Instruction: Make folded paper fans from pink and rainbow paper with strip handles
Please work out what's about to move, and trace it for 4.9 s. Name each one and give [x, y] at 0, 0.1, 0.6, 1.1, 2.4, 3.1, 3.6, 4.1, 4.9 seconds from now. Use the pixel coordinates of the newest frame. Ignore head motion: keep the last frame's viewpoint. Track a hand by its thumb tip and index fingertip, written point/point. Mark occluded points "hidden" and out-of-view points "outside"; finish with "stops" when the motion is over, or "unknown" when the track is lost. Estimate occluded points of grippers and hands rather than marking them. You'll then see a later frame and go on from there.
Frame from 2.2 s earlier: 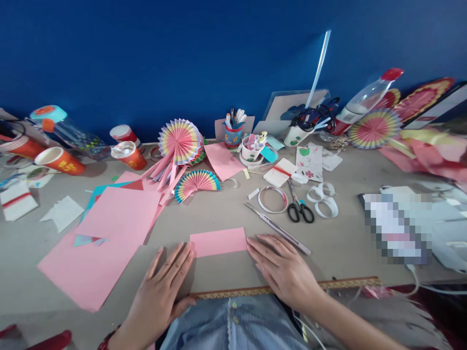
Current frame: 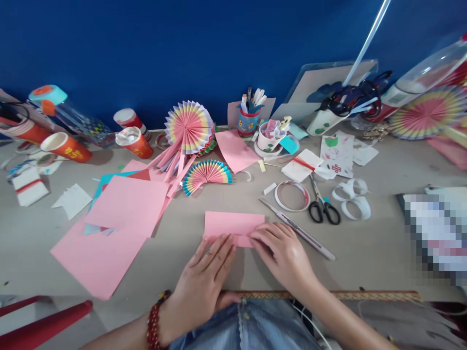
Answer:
small folded pink paper: [234, 229] [234, 230] [236, 229] [238, 229] [236, 230] [235, 230] [238, 250] [240, 246] [227, 225]
left hand: [239, 294]/[237, 248] [239, 298]/[237, 248] [242, 307]/[238, 248] [242, 308]/[238, 247] [244, 314]/[238, 249] [210, 283]/[211, 242] [204, 241]/[209, 219] [238, 249]/[257, 247] [219, 243]/[222, 238]
right hand: [255, 237]/[250, 239] [255, 237]/[250, 239] [256, 239]/[250, 239] [256, 238]/[251, 237] [268, 260]/[253, 249] [285, 264]/[267, 253] [261, 246]/[242, 231] [261, 269]/[240, 256] [247, 243]/[243, 239]

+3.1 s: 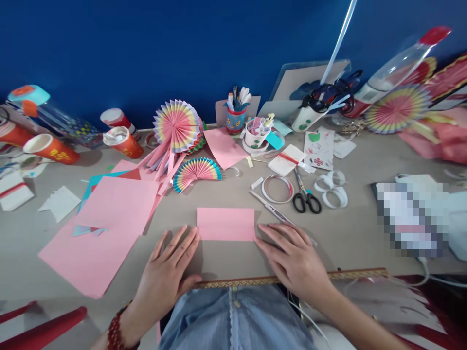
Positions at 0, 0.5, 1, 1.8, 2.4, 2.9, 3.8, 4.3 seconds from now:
small folded pink paper: [225, 224] [228, 241] [229, 238] [217, 219] [219, 228] [217, 224] stops
left hand: [203, 274]/[202, 236] [195, 235]/[200, 214] [227, 240]/[245, 237] [210, 237]/[213, 232] [212, 239]/[218, 238] [207, 236]/[217, 229] [226, 290]/[226, 236] [226, 292]/[226, 235]
right hand: [271, 252]/[255, 243] [249, 236]/[231, 223] [249, 257]/[229, 246] [236, 235]/[232, 231] [237, 240]/[238, 241] [233, 227]/[232, 231] [237, 228]/[228, 231] [238, 228]/[229, 230]

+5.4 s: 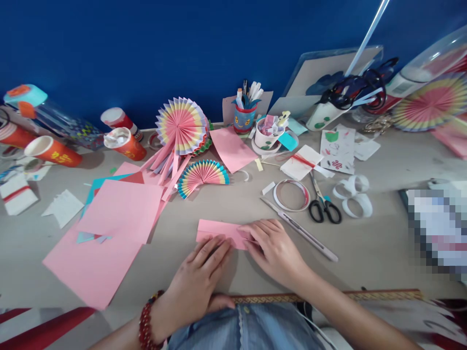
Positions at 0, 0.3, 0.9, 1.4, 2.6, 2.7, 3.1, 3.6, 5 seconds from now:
left hand: [234, 308]/[233, 249] [236, 313]/[235, 249] [225, 306]/[224, 245] [199, 277]/[199, 240] [211, 248]/[215, 246] [210, 246]/[212, 247] [209, 240]/[213, 238] [241, 298]/[241, 255] [241, 300]/[239, 257]
right hand: [248, 239]/[239, 232] [248, 247]/[239, 242] [271, 261]/[258, 254] [272, 263]/[257, 257] [254, 246]/[247, 246] [256, 245]/[249, 245] [254, 237]/[253, 241] stops

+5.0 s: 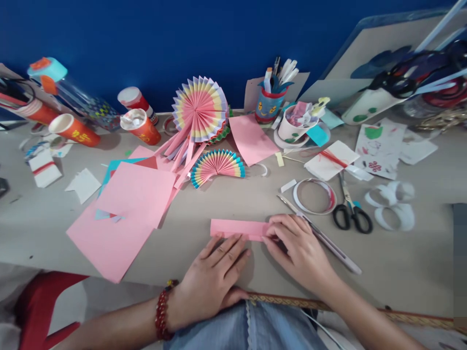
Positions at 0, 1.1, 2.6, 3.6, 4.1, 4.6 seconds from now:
small folded pink paper: [239, 229] [241, 230] [243, 230] [243, 243] [232, 249] [232, 244]
left hand: [248, 296]/[249, 253] [250, 307]/[252, 252] [237, 316]/[240, 249] [212, 257]/[217, 235] [227, 246]/[249, 248] [219, 254]/[223, 250]
right hand: [269, 236]/[270, 240] [271, 234]/[271, 240] [263, 254]/[252, 239] [264, 249]/[254, 231] [252, 250]/[247, 240] [249, 248]/[250, 249]

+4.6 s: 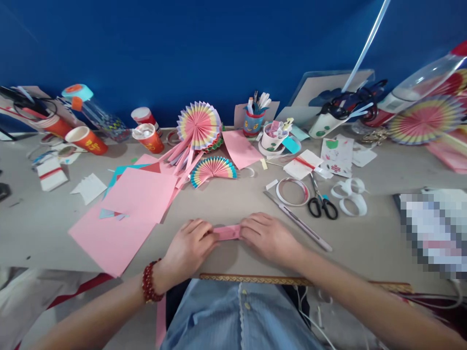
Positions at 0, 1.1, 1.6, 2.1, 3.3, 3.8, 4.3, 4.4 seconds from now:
left hand: [216, 240]/[220, 239] [249, 287]/[231, 233] [248, 285]/[236, 234] [249, 283]/[237, 234] [247, 278]/[236, 234] [247, 281]/[237, 234] [228, 278]/[217, 233] [225, 279]/[213, 234]
right hand: [242, 235]/[242, 237] [239, 229]/[238, 231] [249, 229]/[244, 233] [253, 230]/[248, 226] [255, 231]/[247, 221] [254, 236]/[237, 230] [256, 239]/[238, 235] [257, 239]/[238, 235]

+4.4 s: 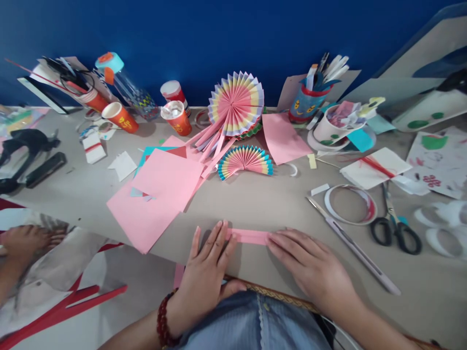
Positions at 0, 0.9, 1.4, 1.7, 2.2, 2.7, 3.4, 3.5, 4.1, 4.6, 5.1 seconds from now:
small folded pink paper: [249, 236] [246, 236] [255, 238] [246, 238] [247, 235] [259, 236] [253, 234] [255, 233] [254, 235] [258, 242] [259, 251]
left hand: [246, 286]/[237, 235] [229, 272]/[227, 234] [261, 308]/[258, 237] [227, 285]/[219, 229] [245, 305]/[247, 237] [245, 284]/[249, 237] [233, 237]/[237, 238] [233, 233]/[237, 236] [232, 234]/[237, 237] [247, 241]/[250, 240] [252, 250]/[250, 254]
right hand: [290, 254]/[266, 243] [292, 254]/[265, 244] [287, 253]/[266, 242] [284, 253]/[266, 243] [250, 272]/[246, 238] [285, 258]/[278, 246] [275, 239]/[272, 240] [274, 236]/[276, 238] [277, 237]/[278, 239] [279, 244]/[267, 240] [274, 255]/[275, 261]

